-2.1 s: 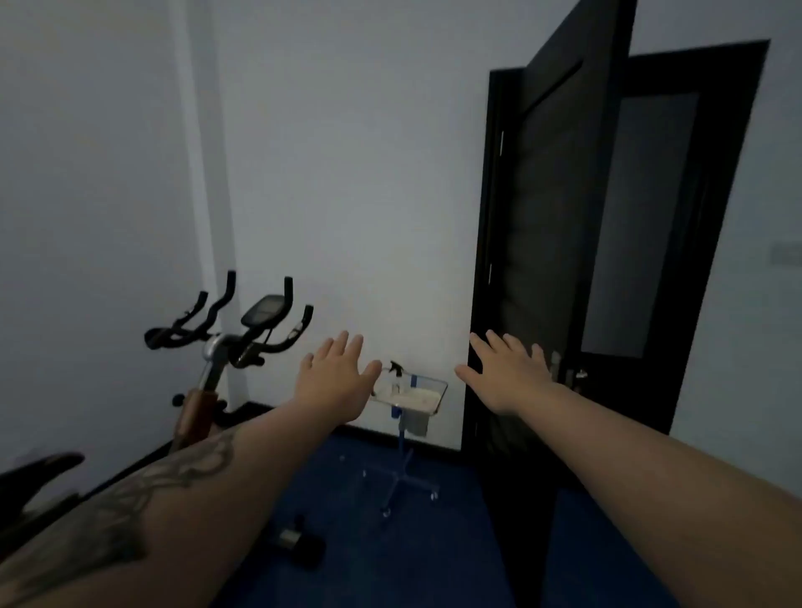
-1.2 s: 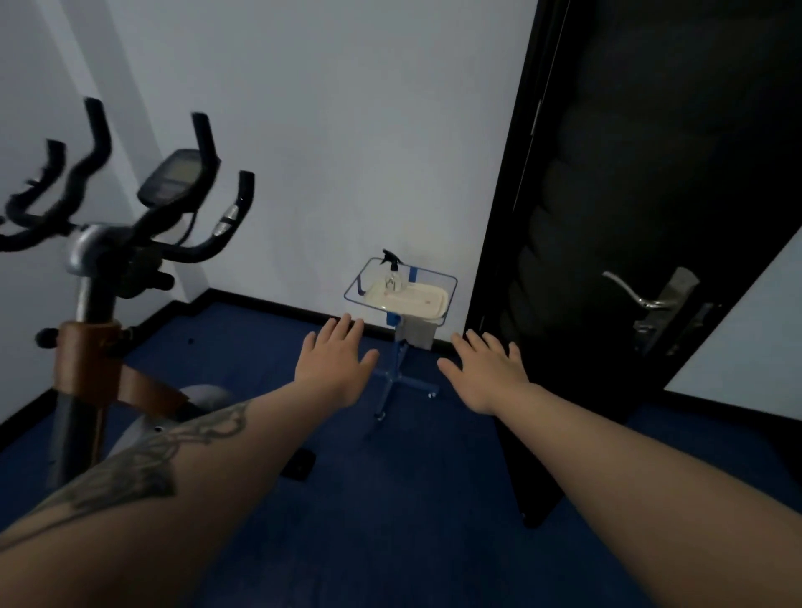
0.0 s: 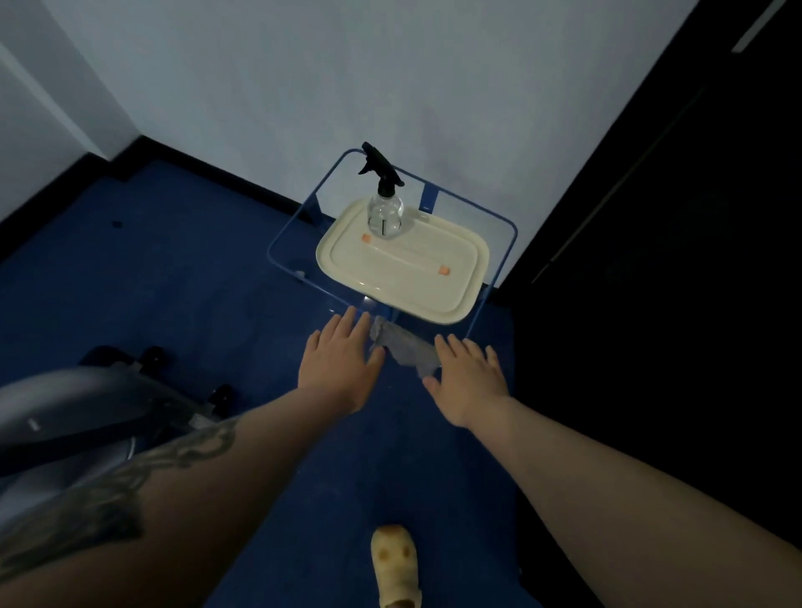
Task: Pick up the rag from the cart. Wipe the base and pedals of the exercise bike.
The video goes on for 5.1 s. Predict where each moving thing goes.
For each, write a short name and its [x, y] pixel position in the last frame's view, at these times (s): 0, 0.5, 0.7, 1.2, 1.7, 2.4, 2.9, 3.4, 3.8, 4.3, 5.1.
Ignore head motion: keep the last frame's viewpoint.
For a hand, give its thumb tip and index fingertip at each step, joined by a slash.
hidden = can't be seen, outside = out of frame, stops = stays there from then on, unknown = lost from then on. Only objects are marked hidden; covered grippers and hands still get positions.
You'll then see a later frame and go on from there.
gray rag: [407, 347] [406, 347] [403, 342] [214, 448] outside hidden hidden hidden hidden hidden outside
left hand: [381, 341]/[365, 304] [377, 348]/[362, 316] [358, 345]/[340, 312] [86, 535]/[38, 496] unknown
right hand: [426, 370]/[440, 327] [439, 347]/[434, 354] [432, 341]/[427, 334] [182, 447]/[194, 438] outside unknown

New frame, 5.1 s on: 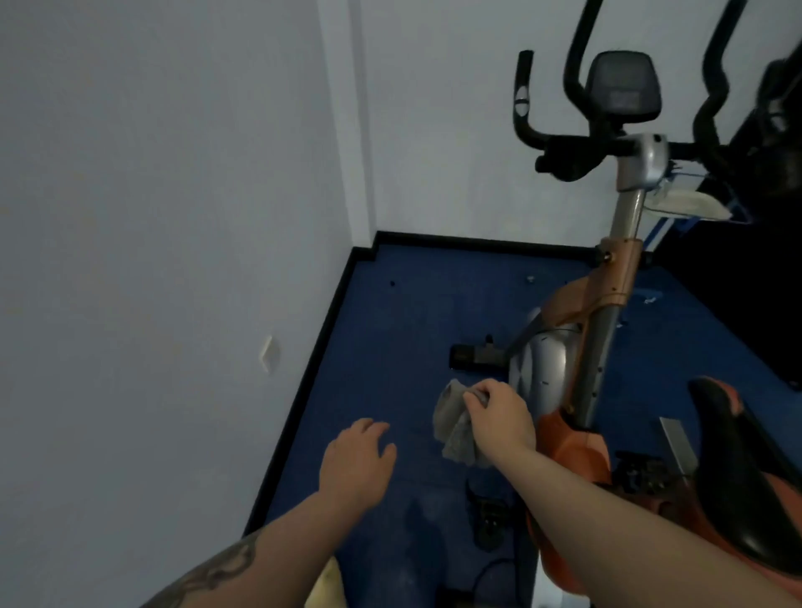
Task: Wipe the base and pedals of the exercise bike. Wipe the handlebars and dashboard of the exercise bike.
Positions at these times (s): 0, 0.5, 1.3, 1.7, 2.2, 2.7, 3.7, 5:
gray rag: [455, 422] [444, 329] [574, 188] [578, 127] [566, 142] [579, 143] [570, 125] [594, 129]
left hand: [393, 438]/[387, 417] [393, 318]/[399, 308] [518, 182]/[524, 175] [544, 128]/[556, 126] [556, 130]/[568, 141] [556, 128]/[562, 147] [541, 120]/[564, 135] [564, 132]/[574, 140]
right hand: [470, 388]/[470, 394] [466, 309]/[464, 316] [610, 163]/[603, 168] [559, 131]/[561, 142] [574, 130]/[574, 136] [588, 131]/[589, 134] [554, 129]/[558, 117] [605, 127]/[592, 129]

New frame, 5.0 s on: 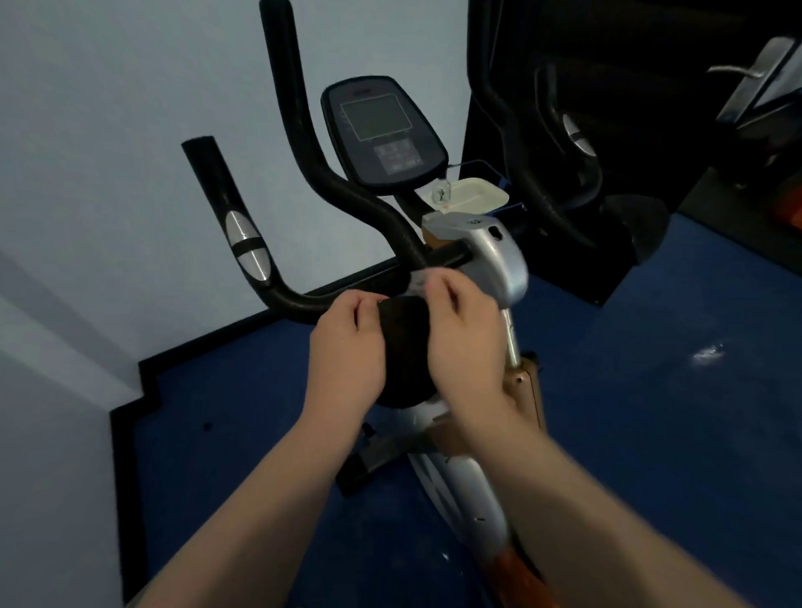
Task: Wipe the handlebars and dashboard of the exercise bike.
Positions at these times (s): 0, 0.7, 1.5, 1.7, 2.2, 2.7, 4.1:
gray rag: [420, 281] [403, 229] [415, 235] [440, 281] [381, 200] [289, 108] [289, 39]
left hand: [364, 292]/[389, 297] [365, 299]/[394, 300] [356, 220]/[377, 193] [352, 214]/[373, 189] [302, 170]/[326, 138] [251, 70]/[256, 9] [253, 39]/[262, 22]
right hand: [439, 276]/[415, 280] [377, 244]/[378, 231] [403, 246]/[399, 223] [432, 289]/[424, 273] [381, 203]/[369, 188] [295, 129]/[285, 108] [290, 25]/outside

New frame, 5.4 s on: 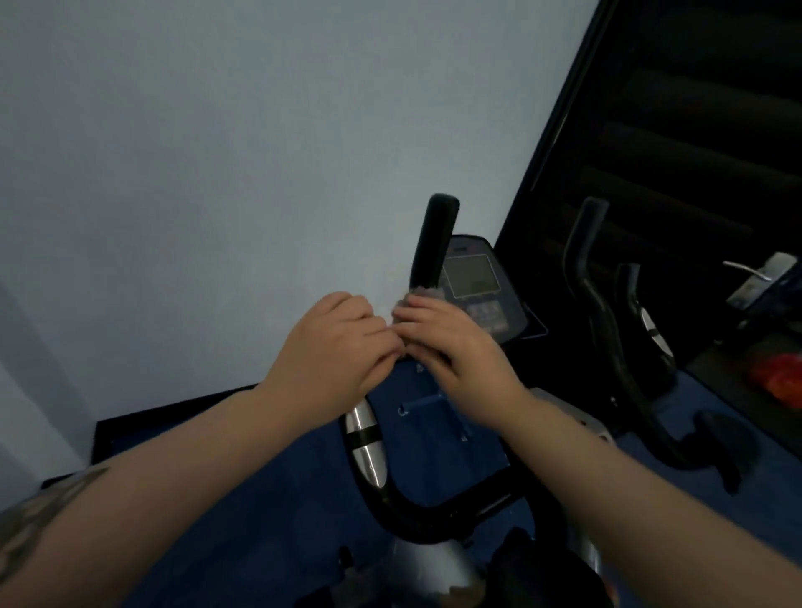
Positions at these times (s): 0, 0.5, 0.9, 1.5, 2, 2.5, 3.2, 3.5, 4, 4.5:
gray rag: [421, 298] [467, 374] [533, 412] [544, 435] [580, 456] [448, 474] [413, 483] [486, 394] [442, 506] [373, 493]
left hand: [395, 343]/[392, 351] [429, 416]/[420, 428] [434, 443]/[427, 462] [437, 444]/[426, 466] [439, 444]/[431, 462] [388, 417]/[395, 421] [386, 411]/[387, 432] [387, 410]/[389, 436] [385, 411]/[388, 434] [370, 351]/[382, 350]
right hand: [412, 337]/[394, 321] [473, 396]/[458, 361] [539, 438]/[524, 400] [539, 433]/[538, 421] [560, 442]/[550, 430] [454, 477]/[446, 458] [413, 468]/[408, 475] [494, 401]/[500, 387] [429, 471]/[428, 486] [404, 466]/[394, 466]

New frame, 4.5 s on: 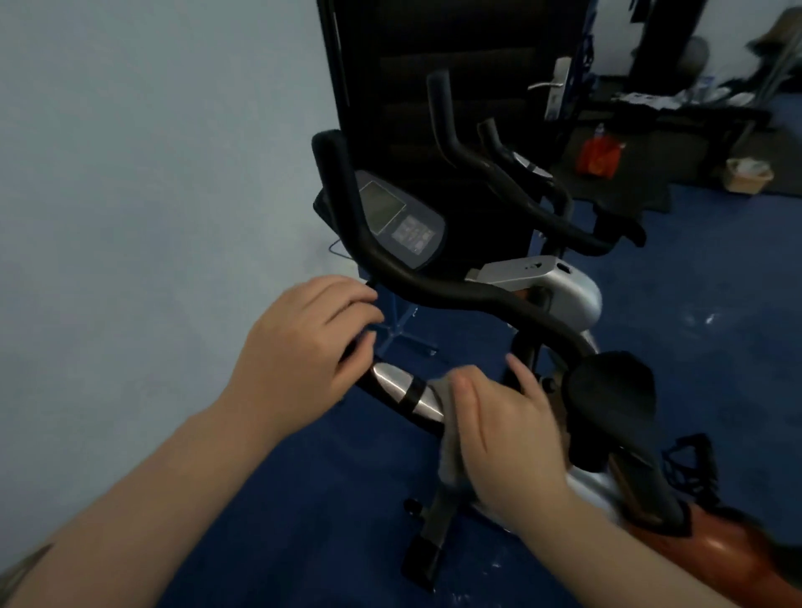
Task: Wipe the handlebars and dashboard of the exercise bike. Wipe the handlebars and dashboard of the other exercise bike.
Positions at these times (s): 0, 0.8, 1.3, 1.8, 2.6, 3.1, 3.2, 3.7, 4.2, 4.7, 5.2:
gray rag: [447, 429] [300, 331] [314, 351] [414, 429] [482, 393] [523, 339] [523, 349] [419, 420] [344, 393] [454, 404] outside
left hand: [361, 323]/[368, 314] [251, 268]/[289, 224] [281, 274]/[317, 234] [367, 299]/[387, 287] [421, 345]/[398, 378] [421, 346]/[400, 373] [421, 347]/[401, 374] [376, 334]/[386, 332] [334, 315]/[353, 279] [394, 397]/[366, 339] outside
right hand: [457, 389]/[445, 397] [289, 258]/[277, 290] [315, 299]/[323, 294] [427, 376]/[427, 390] [467, 407]/[493, 363] [490, 335]/[554, 324] [486, 355]/[545, 336] [434, 398]/[436, 351] [355, 355]/[359, 343] [466, 440]/[462, 382] outside

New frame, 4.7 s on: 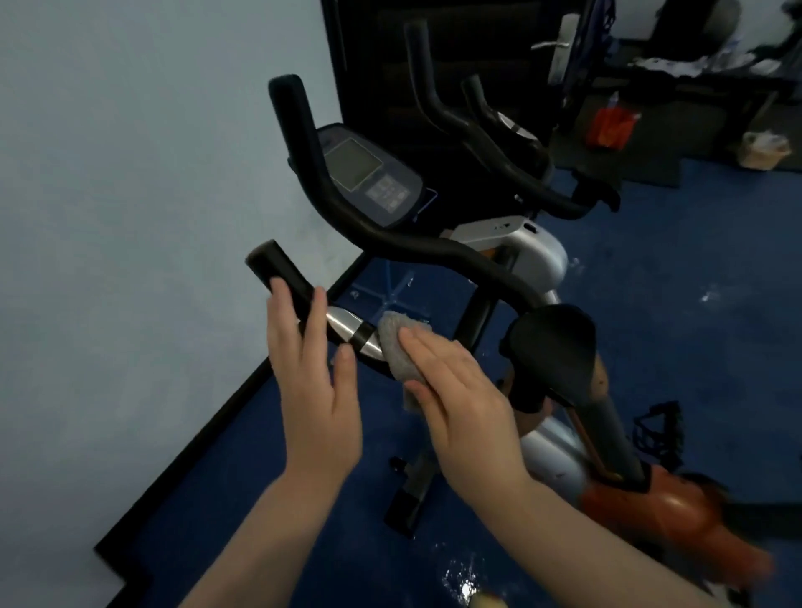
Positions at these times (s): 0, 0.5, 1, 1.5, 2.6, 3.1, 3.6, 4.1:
gray rag: [401, 347] outside outside outside outside outside outside outside
left hand: [344, 339]/[317, 283] [497, 555]/[521, 548] outside outside outside outside outside outside
right hand: [410, 380]/[409, 328] outside/[569, 590] outside outside outside outside outside outside

